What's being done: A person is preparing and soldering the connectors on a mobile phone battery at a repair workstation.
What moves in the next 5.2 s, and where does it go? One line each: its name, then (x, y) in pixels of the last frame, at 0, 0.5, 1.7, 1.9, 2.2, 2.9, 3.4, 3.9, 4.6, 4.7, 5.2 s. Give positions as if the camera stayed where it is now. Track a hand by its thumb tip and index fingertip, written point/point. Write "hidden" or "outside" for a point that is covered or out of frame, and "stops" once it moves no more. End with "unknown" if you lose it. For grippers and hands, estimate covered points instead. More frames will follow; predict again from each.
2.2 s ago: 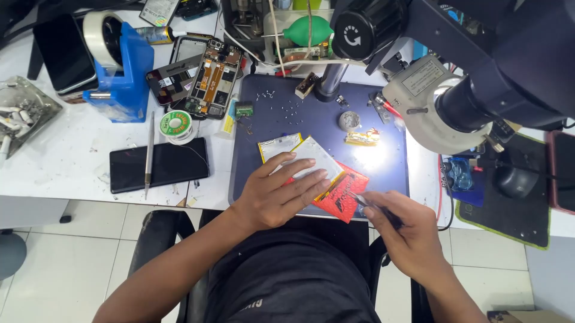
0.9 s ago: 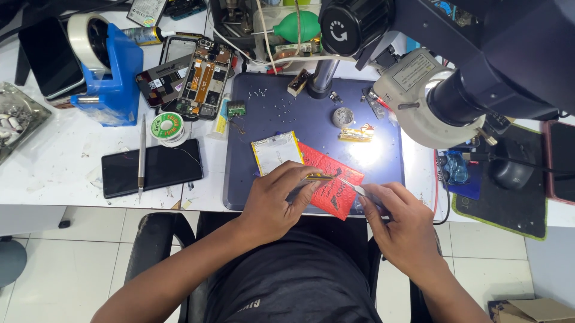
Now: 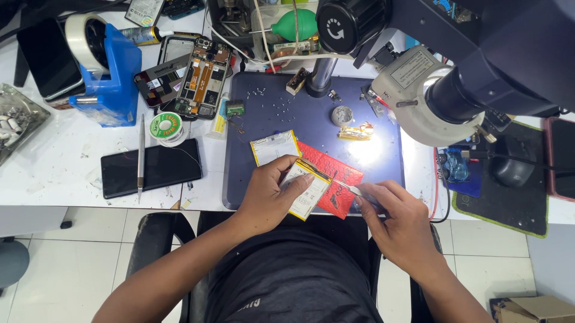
white phone battery with yellow edges: (305, 188) (305, 189) (308, 182) (298, 170) (298, 172) (305, 196) (304, 197) (302, 197) (301, 198) (301, 198) (298, 185)
metal tweezers: (357, 191) (357, 191) (408, 138) (408, 138) (408, 138) (408, 138) (408, 138) (408, 138) (363, 153) (362, 153) (349, 196)
left hand: (310, 178)/(311, 173) (310, 178)/(309, 178) (314, 188)/(328, 169) (308, 187)/(318, 179) (314, 194)/(317, 190) (319, 181)/(316, 169) (314, 180)/(314, 171) (308, 169)/(310, 174) (302, 163)/(303, 182) (300, 162)/(302, 182) (314, 177)/(306, 182)
right hand: (361, 199)/(358, 190) (361, 199)/(361, 190) (337, 177)/(329, 177) (338, 172)/(343, 168) (324, 186)/(321, 184) (323, 189)/(324, 187) (325, 182)/(323, 186) (349, 166)/(351, 164) (369, 157)/(367, 151) (368, 160)/(365, 155) (359, 203)/(356, 195)

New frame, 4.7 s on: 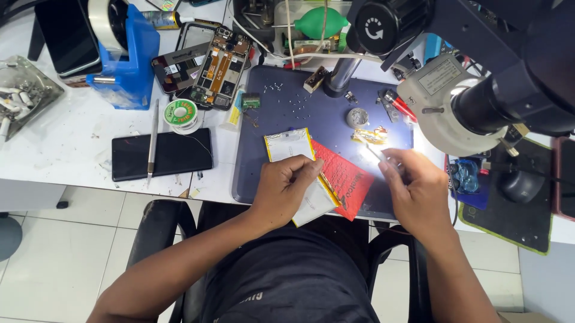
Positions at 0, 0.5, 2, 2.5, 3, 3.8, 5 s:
white phone battery with yellow edges: (313, 197) (312, 185) (311, 185) (308, 191) (315, 187) (318, 197) (302, 222)
metal tweezers: (381, 158) (366, 200) (359, 194) hidden hidden hidden hidden
left hand: (316, 162)/(314, 182) (329, 178)/(320, 182) (325, 172)/(326, 170) (325, 175)/(321, 179) (329, 183)/(327, 180) (332, 193)/(334, 189) (325, 211)/(311, 213)
right hand: (383, 165)/(380, 160) (373, 207)/(368, 200) (360, 201)/(352, 195) (456, 160)/(459, 155) (347, 191)/(342, 187) (346, 197)/(344, 207) (423, 156)/(422, 162)

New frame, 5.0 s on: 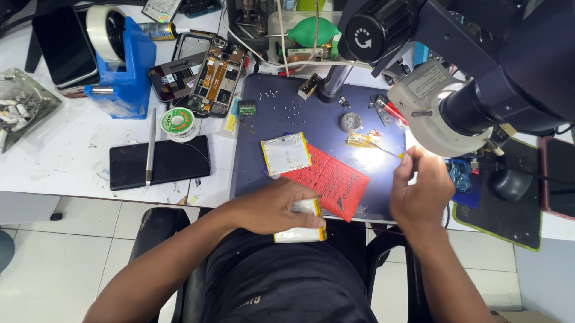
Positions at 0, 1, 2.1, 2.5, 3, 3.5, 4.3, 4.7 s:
white phone battery with yellow edges: (300, 222) (316, 192) (317, 192) (313, 193) (329, 190) (322, 186) (294, 188) (300, 194)
long thin yellow tape strip: (387, 150) (412, 162) stops
short yellow tape piece: hidden (336, 193) (402, 181) (403, 174) (408, 178) stops
left hand: (322, 210)/(309, 212) (333, 195)/(336, 190) (316, 177)/(321, 176) (318, 180)/(324, 180) (336, 191)/(344, 188) (325, 197)/(337, 193) (294, 163)/(331, 184) (298, 169)/(341, 186)
right hand: (415, 155)/(415, 160) (343, 198)/(345, 196) (407, 176)/(410, 186) (406, 173)/(417, 182) (351, 198)/(349, 186) (347, 199)/(348, 199) (419, 108)/(420, 104) (443, 123)/(442, 115)

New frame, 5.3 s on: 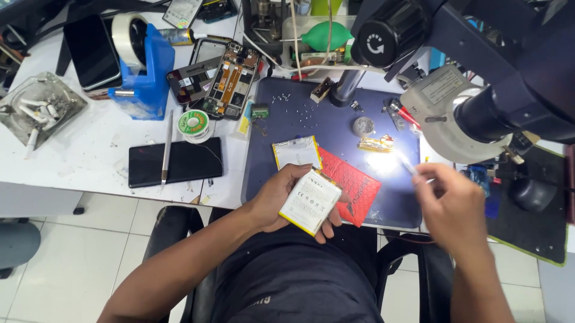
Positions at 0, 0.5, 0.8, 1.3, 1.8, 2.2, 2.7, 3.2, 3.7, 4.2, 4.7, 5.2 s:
white phone battery with yellow edges: (310, 202) (327, 218) (341, 180) (327, 166) (324, 167) (324, 166) (322, 161) (314, 151) (330, 168) (335, 173) stops
metal tweezers: (407, 166) (385, 198) (391, 181) (360, 201) (354, 200) (353, 201) (347, 199) (361, 232) (357, 235) (369, 252) (341, 230) (344, 249)
left hand: (310, 164)/(349, 200) (343, 187)/(343, 220) (347, 191)/(341, 190) (328, 164)/(321, 179) (326, 166)/(318, 181) (326, 160)/(324, 173) (323, 159)/(329, 166) (315, 156)/(319, 149) (344, 177)/(336, 171) (345, 179)/(340, 173) (343, 176)/(339, 178) (346, 178)/(344, 177)
right hand: (411, 183)/(408, 178) (350, 215)/(354, 196) (362, 192)/(362, 191) (360, 209)/(360, 201) (356, 209)/(355, 201) (352, 207)/(352, 199) (349, 201)/(350, 197) (382, 194)/(384, 191) (349, 194)/(342, 198) (345, 211)/(342, 204) (340, 199)/(333, 198) (344, 224)/(336, 216)

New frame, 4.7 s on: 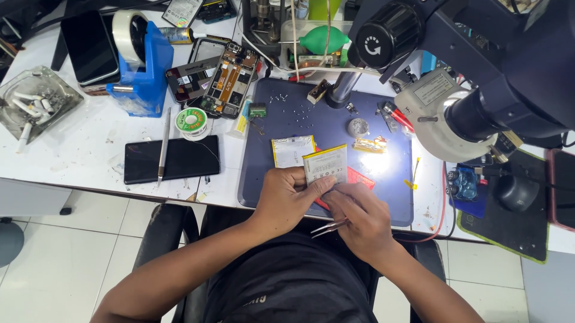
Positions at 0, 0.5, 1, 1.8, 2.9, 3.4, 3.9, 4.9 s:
white phone battery with yellow edges: (326, 169) (328, 172) (309, 170) (318, 198) (324, 183) (325, 184) (323, 182) (318, 193)
metal tweezers: (334, 225) (337, 244) (379, 218) (378, 194) (388, 177) (386, 181) (384, 183) (378, 184)
left hand: (337, 173)/(333, 175) (340, 175)/(337, 175) (331, 171)/(323, 157) (334, 182)/(333, 179) (327, 205)/(338, 200) (327, 205)/(326, 144) (329, 190)/(326, 178) (337, 198)/(335, 179)
right hand: (333, 196)/(327, 195) (337, 220)/(330, 212) (356, 184)/(353, 182) (340, 182)/(341, 185) (361, 181)/(352, 187) (357, 186)/(347, 186) (353, 190)/(347, 185) (346, 199)/(342, 195)

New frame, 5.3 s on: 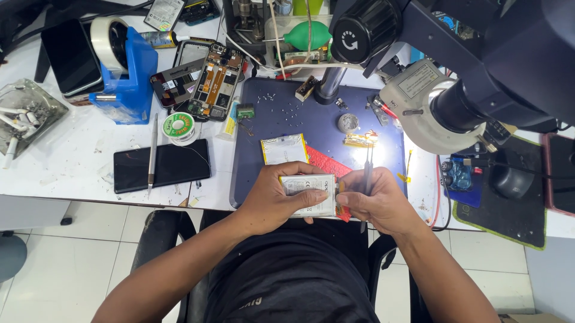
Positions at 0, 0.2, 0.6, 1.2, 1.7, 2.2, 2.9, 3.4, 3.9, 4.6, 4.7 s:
metal tweezers: (367, 179) (368, 178) (374, 178) (369, 178) (374, 177) (360, 206) (328, 222) (325, 218) (369, 185) (340, 212) (335, 213)
left hand: (325, 197)/(326, 179) (325, 193)/(326, 175) (319, 194)/(318, 173) (320, 193)/(316, 168) (326, 186)/(325, 164) (321, 180)/(323, 177) (314, 177)/(320, 175) (313, 169)/(318, 169) (320, 179)/(306, 177) (315, 179)/(304, 176) (315, 178)/(308, 175)
right hand: (338, 197)/(334, 194) (338, 194)/(334, 193) (340, 189)/(336, 185) (341, 189)/(335, 185) (331, 183)/(334, 179) (336, 181)/(331, 183) (333, 185)/(328, 184) (334, 190)/(328, 180) (339, 181)/(333, 178) (332, 184)/(326, 185) (333, 183)/(325, 180)

